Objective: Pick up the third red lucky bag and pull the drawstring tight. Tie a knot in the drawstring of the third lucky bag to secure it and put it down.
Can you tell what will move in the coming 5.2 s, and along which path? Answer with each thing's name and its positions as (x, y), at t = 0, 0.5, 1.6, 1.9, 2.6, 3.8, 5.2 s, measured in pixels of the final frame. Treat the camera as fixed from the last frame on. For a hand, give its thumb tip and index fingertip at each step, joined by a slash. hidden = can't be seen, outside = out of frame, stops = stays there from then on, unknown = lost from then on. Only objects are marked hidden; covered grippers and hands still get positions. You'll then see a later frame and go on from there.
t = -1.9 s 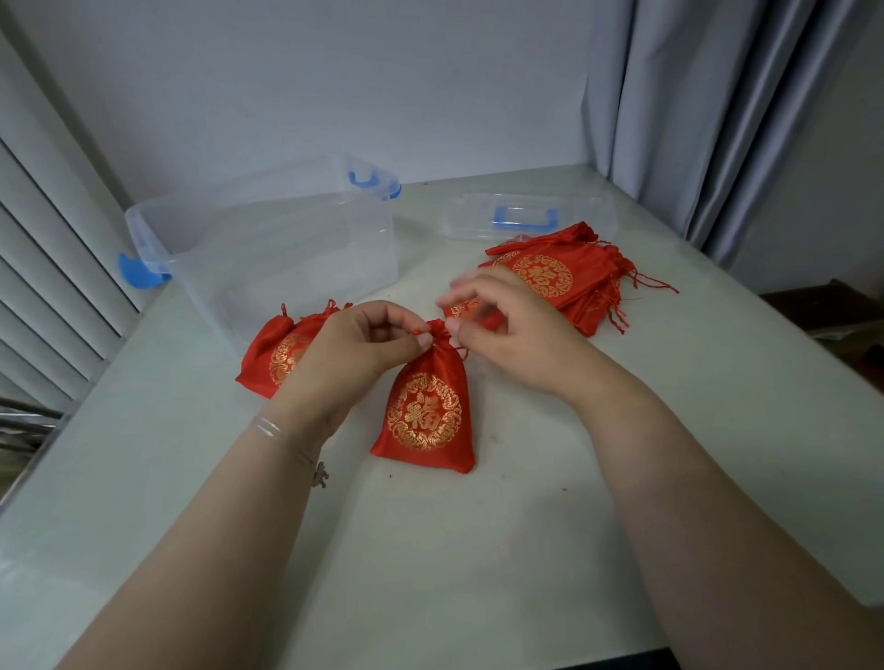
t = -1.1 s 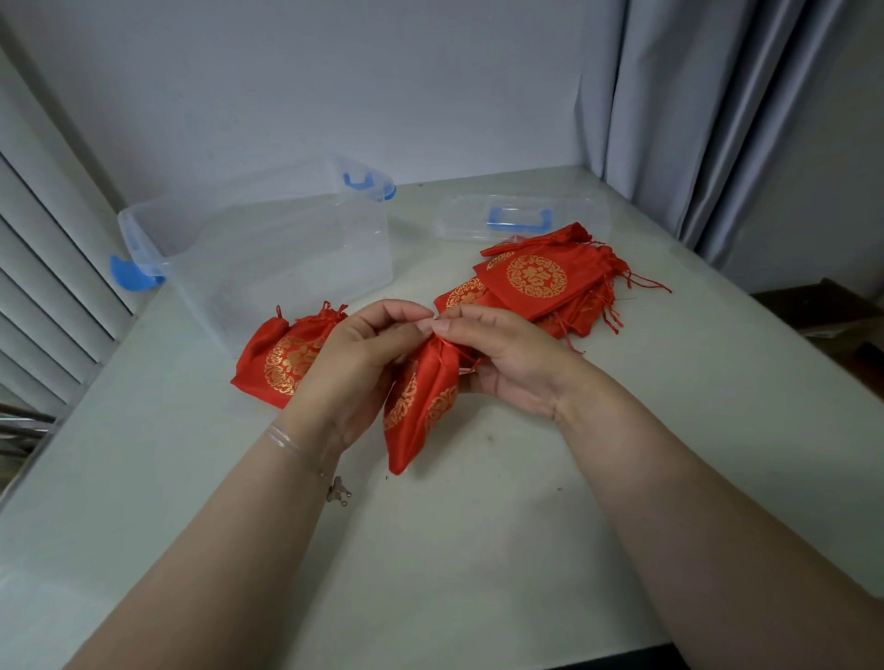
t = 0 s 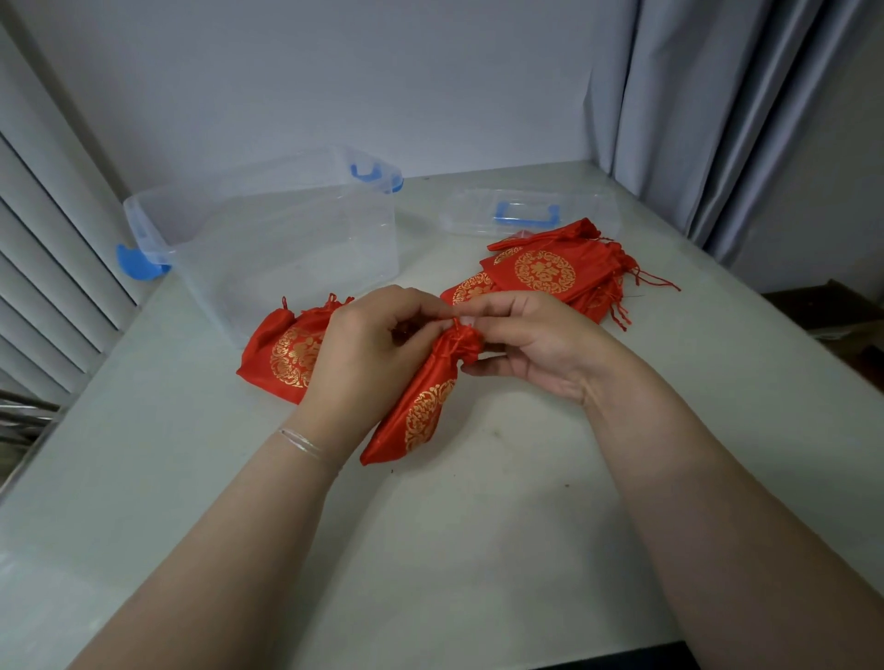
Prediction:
red drawstring bag with gold emblem: (418, 405) (428, 411) (439, 380) (387, 339) (300, 354) stops
red drawstring bag with gold emblem: (544, 271) (544, 271) (544, 271) (544, 271) (548, 278) (455, 361) (485, 379)
left hand: (446, 317)/(459, 306) (463, 334)/(475, 319) (447, 314)/(435, 295) (381, 279)/(371, 247) (405, 307)/(406, 297) (392, 283)/(422, 297) (352, 289)/(378, 304)
right hand: (455, 324)/(441, 319) (472, 342)/(460, 334) (471, 303)/(472, 300) (500, 284)/(492, 269) (537, 296)/(537, 300) (467, 270)/(451, 295) (482, 254)/(467, 289)

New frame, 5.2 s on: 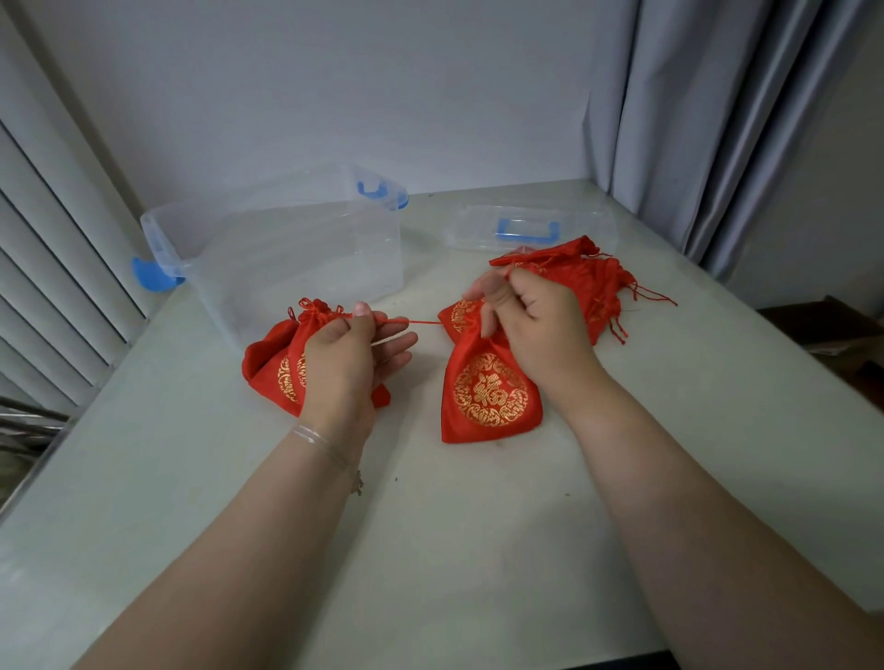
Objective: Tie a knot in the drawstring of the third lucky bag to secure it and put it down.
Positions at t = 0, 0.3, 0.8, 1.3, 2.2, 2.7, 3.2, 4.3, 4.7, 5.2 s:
red drawstring bag with gold emblem: (489, 387) (467, 406) (453, 426) (427, 432) (442, 450) (454, 393) (428, 418) (426, 416) (424, 408) (451, 403)
left hand: (359, 302)/(384, 317) (374, 282)/(396, 301) (465, 348)/(445, 303) (458, 365)/(458, 341) (484, 390)/(468, 369) (416, 340)/(422, 326) (439, 356)/(438, 342) (449, 326)/(445, 330) (443, 327)/(445, 325) (435, 326)/(429, 335)
right hand: (485, 270)/(470, 302) (426, 334)/(429, 335) (448, 309)/(441, 316) (464, 299)/(460, 310) (484, 310)/(483, 316) (450, 312)/(443, 328) (457, 315)/(449, 318) (459, 338)/(445, 327) (464, 334)/(458, 332) (475, 323)/(475, 327)

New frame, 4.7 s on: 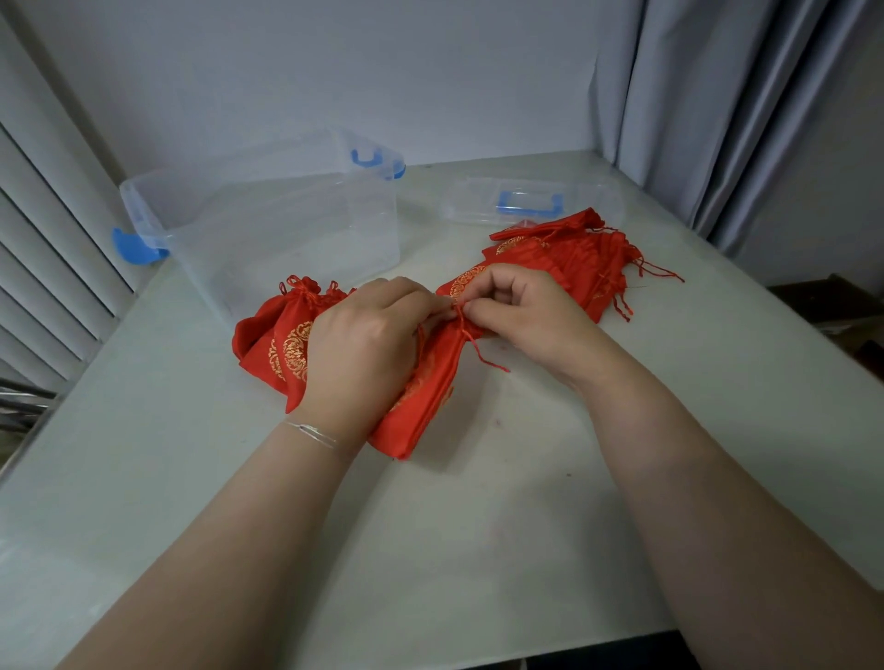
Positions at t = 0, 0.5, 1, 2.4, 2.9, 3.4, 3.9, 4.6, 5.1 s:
red drawstring bag with gold emblem: (421, 387) (450, 382) (451, 394) (417, 392) (411, 373) (416, 389) (415, 383) (418, 383) (421, 387)
left hand: (442, 302)/(444, 300) (433, 301)/(427, 310) (449, 280)/(441, 322) (422, 314)/(423, 309) (446, 317)/(441, 310) (426, 318)/(440, 313) (447, 313)/(454, 304) (440, 314)/(447, 314) (449, 320)/(436, 299)
right hand: (463, 310)/(457, 308) (475, 299)/(475, 302) (461, 318)/(455, 320) (433, 325)/(440, 332) (447, 300)/(444, 328) (441, 302)/(447, 323) (460, 319)/(444, 309) (461, 322)/(458, 324) (465, 297)/(457, 293)

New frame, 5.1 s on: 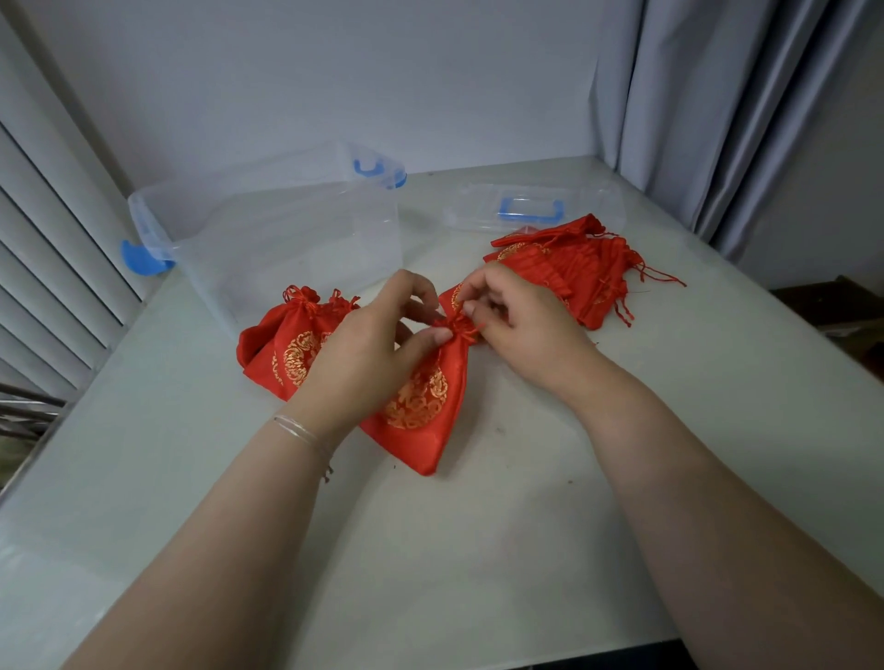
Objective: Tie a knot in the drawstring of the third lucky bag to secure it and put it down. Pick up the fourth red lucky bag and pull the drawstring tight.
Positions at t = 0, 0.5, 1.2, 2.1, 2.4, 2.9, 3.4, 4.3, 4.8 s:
red drawstring bag with gold emblem: (421, 395) (367, 339) (399, 373) stops
small plain red drawstring pouch: (537, 276) (537, 276) (518, 308) (438, 338) (439, 330) (432, 349) (420, 329) (439, 373) (450, 386)
left hand: (449, 327)/(436, 307) (328, 285)/(316, 290) (382, 296)/(377, 291) (398, 275)/(427, 342) (408, 289)/(460, 319) (366, 273)/(378, 267) (319, 285)/(333, 279) (469, 308)/(456, 295) (464, 339)/(467, 327)
right hand: (465, 305)/(457, 301) (516, 288)/(529, 268) (538, 297)/(570, 290) (451, 301)/(453, 293) (461, 283)/(464, 279) (443, 312)/(444, 302) (499, 263)/(506, 300) (447, 290)/(444, 299) (465, 279)/(455, 297)

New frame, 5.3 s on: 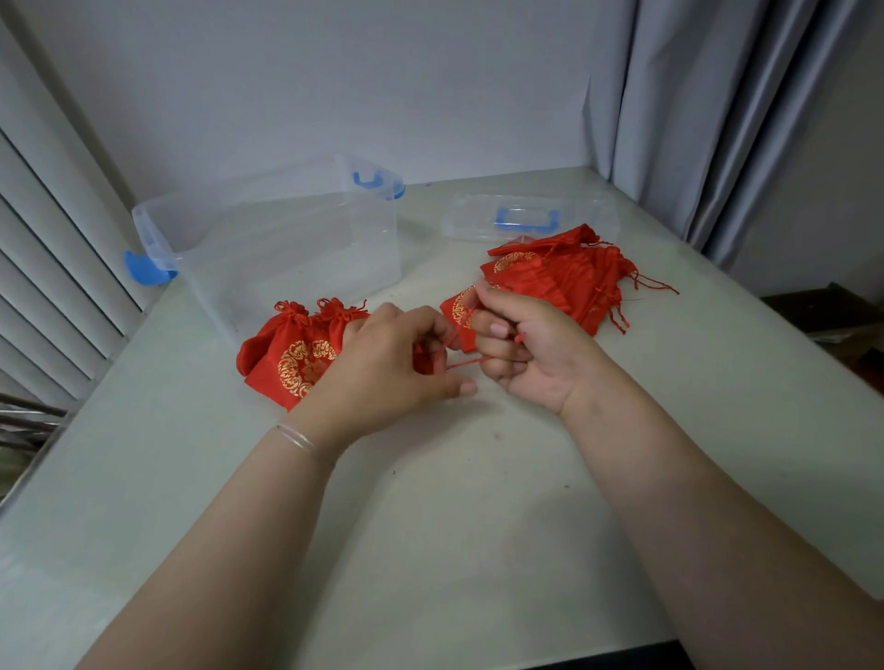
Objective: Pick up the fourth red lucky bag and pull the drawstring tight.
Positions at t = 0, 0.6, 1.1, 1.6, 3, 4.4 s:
small plain red drawstring pouch: (424, 356) (416, 349) (435, 373) (445, 384) (441, 361) (425, 374)
left hand: (478, 383)/(457, 350) (418, 308)/(431, 298) (441, 331)/(435, 310) (411, 335)/(427, 322) (405, 316)/(423, 312) (421, 308)/(399, 336)
right hand: (475, 284)/(469, 304) (469, 297)/(465, 309) (444, 338)/(428, 346) (435, 352)/(440, 363) (457, 321)/(457, 329) (438, 329)/(440, 328)

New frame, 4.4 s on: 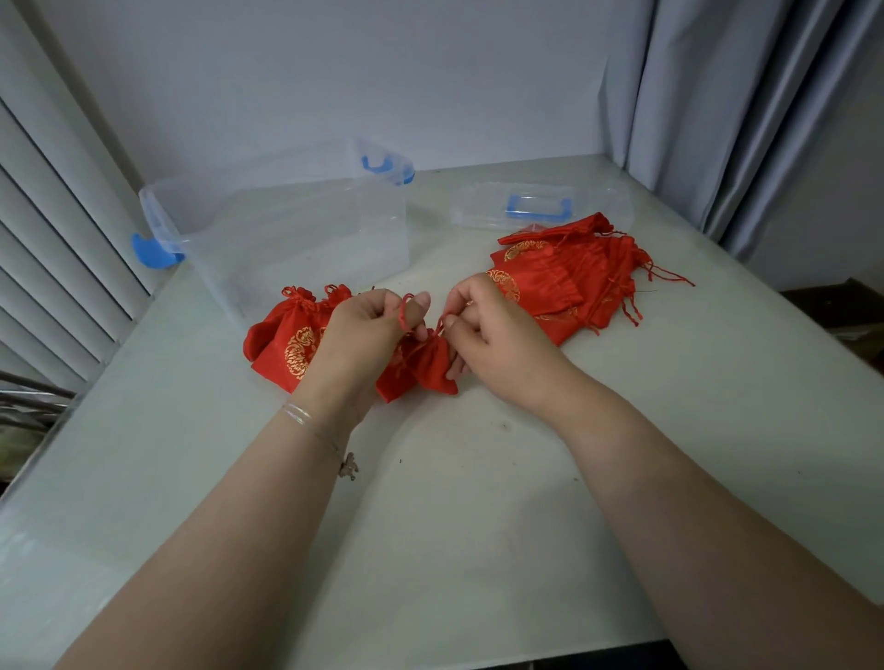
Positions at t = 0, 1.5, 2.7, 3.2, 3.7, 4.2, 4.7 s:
small plain red drawstring pouch: (432, 363) (456, 341) (478, 352) (474, 355) (466, 370) (457, 377) (449, 387)
left hand: (430, 295)/(407, 324) (434, 314)/(447, 304) (445, 309)/(446, 307) (437, 315)/(445, 304) (450, 317)/(461, 312) (458, 316)/(463, 310) (455, 322)/(466, 316)
right hand: (446, 317)/(449, 317) (445, 316)/(459, 324) (444, 289)/(438, 317) (438, 295)/(448, 322) (458, 323)/(444, 314) (463, 325)/(454, 326) (458, 338)/(453, 342)

